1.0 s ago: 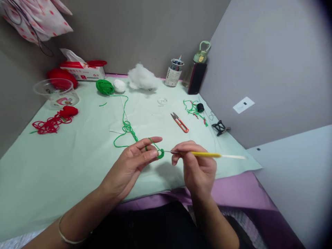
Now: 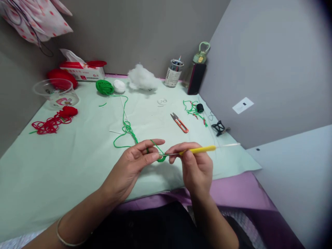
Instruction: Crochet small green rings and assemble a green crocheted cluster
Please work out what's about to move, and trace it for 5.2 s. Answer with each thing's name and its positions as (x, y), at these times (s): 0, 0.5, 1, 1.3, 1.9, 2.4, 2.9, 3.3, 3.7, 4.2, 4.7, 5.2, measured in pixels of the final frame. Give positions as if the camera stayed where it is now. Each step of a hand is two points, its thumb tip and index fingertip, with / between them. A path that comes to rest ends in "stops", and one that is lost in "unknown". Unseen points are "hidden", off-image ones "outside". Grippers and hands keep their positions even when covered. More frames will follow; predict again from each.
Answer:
yellow crochet hook: (199, 150) (201, 151) (204, 149) (195, 153) (199, 174) (191, 174) (198, 152) (171, 187) (200, 150) (203, 148) (199, 148) (173, 184)
left hand: (162, 151)/(164, 141) (162, 152)/(163, 140) (162, 151)/(166, 142) (165, 155)/(168, 145) (162, 151)/(165, 142) (164, 153)/(167, 140) (164, 154)/(168, 145) (165, 153)/(167, 141) (167, 157)/(166, 140) (161, 153)/(165, 144) (164, 154)/(168, 147) (166, 153)/(167, 140)
right hand: (184, 152)/(175, 150) (186, 152)/(177, 150) (190, 148)/(182, 147) (181, 151)/(173, 150) (177, 161)/(169, 156) (172, 159)/(166, 153) (183, 151)/(175, 151) (166, 168)/(158, 164) (184, 153)/(176, 152) (191, 148)/(183, 149) (188, 149)/(178, 151) (167, 165)/(158, 161)

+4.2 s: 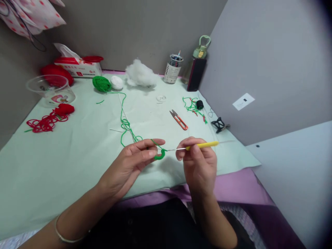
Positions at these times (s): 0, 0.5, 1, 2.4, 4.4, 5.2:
yellow crochet hook: (202, 145) (198, 145) (171, 181) (195, 143) (134, 88) (122, 91)
small green crocheted ring: (160, 154) (164, 157) hidden (164, 156) (131, 100) (130, 98)
large red-handled scissors: (90, 59) (90, 59) (90, 59) (90, 59) (90, 59) (115, 69)
left hand: (159, 150)/(164, 142) (162, 151)/(167, 144) (165, 150)/(165, 137) (163, 152)/(167, 143) (131, 96)/(132, 98) (130, 96)/(130, 99)
right hand: (190, 145)/(182, 146) (187, 147)/(177, 149) (165, 163)/(156, 158) (184, 144)/(176, 145) (155, 103)/(158, 107) unknown

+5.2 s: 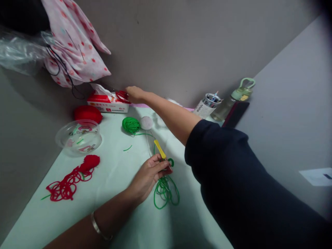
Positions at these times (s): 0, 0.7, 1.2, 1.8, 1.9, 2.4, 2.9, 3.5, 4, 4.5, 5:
yellow crochet hook: (160, 150) (160, 153) (182, 160) (178, 157) (173, 154) (160, 143) (162, 145) (166, 146) (172, 148) stops
small green crocheted ring: (171, 163) (173, 165) (192, 181) (189, 177) (186, 173) (173, 158) (175, 161) (176, 162) (178, 166) (178, 167) (181, 170)
large red-handled scissors: (149, 114) (183, 134) (196, 170) (194, 170) (203, 168) (204, 194) (203, 196) (203, 195) (206, 195) (210, 185) (191, 178)
left hand: (172, 161)/(170, 161) (174, 163)/(169, 163) (193, 180)/(186, 179) (187, 176)/(184, 174) (184, 172)/(181, 170) (172, 158)/(169, 156) (175, 158)/(175, 155) (176, 159)/(175, 157) (179, 161)/(178, 160) (178, 163)/(178, 160) (180, 165)/(179, 162)

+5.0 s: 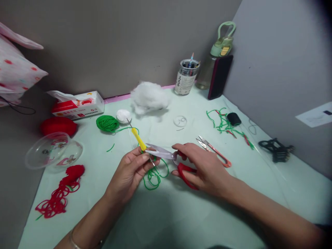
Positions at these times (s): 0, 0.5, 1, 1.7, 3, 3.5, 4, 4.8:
yellow crochet hook: (139, 139) (142, 141) (143, 143) (143, 143) (141, 146) (142, 147) (143, 147) (149, 150)
large red-handled scissors: (177, 159) (174, 162) (172, 161) (173, 162) (169, 160) (168, 160) stops
left hand: (152, 152)/(153, 149) (158, 154)/(157, 151) (158, 155)/(157, 150) (159, 157)/(158, 154) (157, 155)/(155, 149) (158, 156)/(155, 149) (159, 156)/(155, 153) (163, 157)/(162, 156)
right hand: (174, 170)/(173, 152) (171, 172)/(169, 152) (167, 176)/(167, 150) (167, 177)/(166, 150) (170, 168)/(166, 150) (170, 168)/(165, 151) (169, 167)/(165, 151) (170, 167)/(165, 157)

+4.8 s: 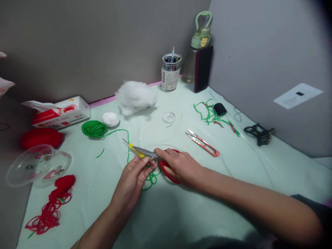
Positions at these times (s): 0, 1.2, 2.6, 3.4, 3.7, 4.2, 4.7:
yellow crochet hook: (136, 151) (122, 149) (139, 146) (121, 143) (124, 144) (122, 143) (120, 143)
small green crocheted ring: hidden (137, 163) (148, 164) (135, 155) stops
large red-handled scissors: (158, 158) (137, 120) (75, 99) (75, 99) (72, 97) (57, 103) (59, 103)
left hand: (151, 156)/(151, 155) (138, 162)/(137, 161) (148, 161)/(151, 161) (135, 150)/(136, 152) (135, 152)/(136, 153) (135, 150)/(135, 152) (135, 149)/(134, 152)
right hand: (162, 164)/(156, 156) (138, 130)/(132, 117) (147, 162)/(152, 162) (97, 103)/(93, 102) (77, 92)/(74, 95) (56, 98)/(63, 98) (64, 107)/(68, 111)

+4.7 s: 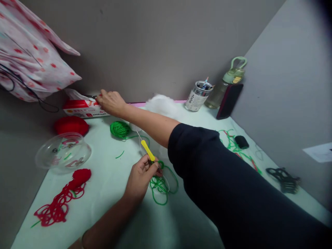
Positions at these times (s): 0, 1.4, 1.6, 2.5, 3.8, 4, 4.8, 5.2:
yellow crochet hook: (148, 151) (165, 157) (166, 158) outside hidden hidden hidden hidden
small green crocheted ring: (160, 165) (178, 180) (180, 181) outside outside outside outside outside
left hand: (163, 162)/(158, 163) (178, 173)/(176, 172) (179, 174)/(178, 173) outside/(218, 225) outside outside unknown
right hand: (101, 103)/(103, 107) (180, 181)/(182, 185) (182, 181)/(184, 186) outside outside unknown

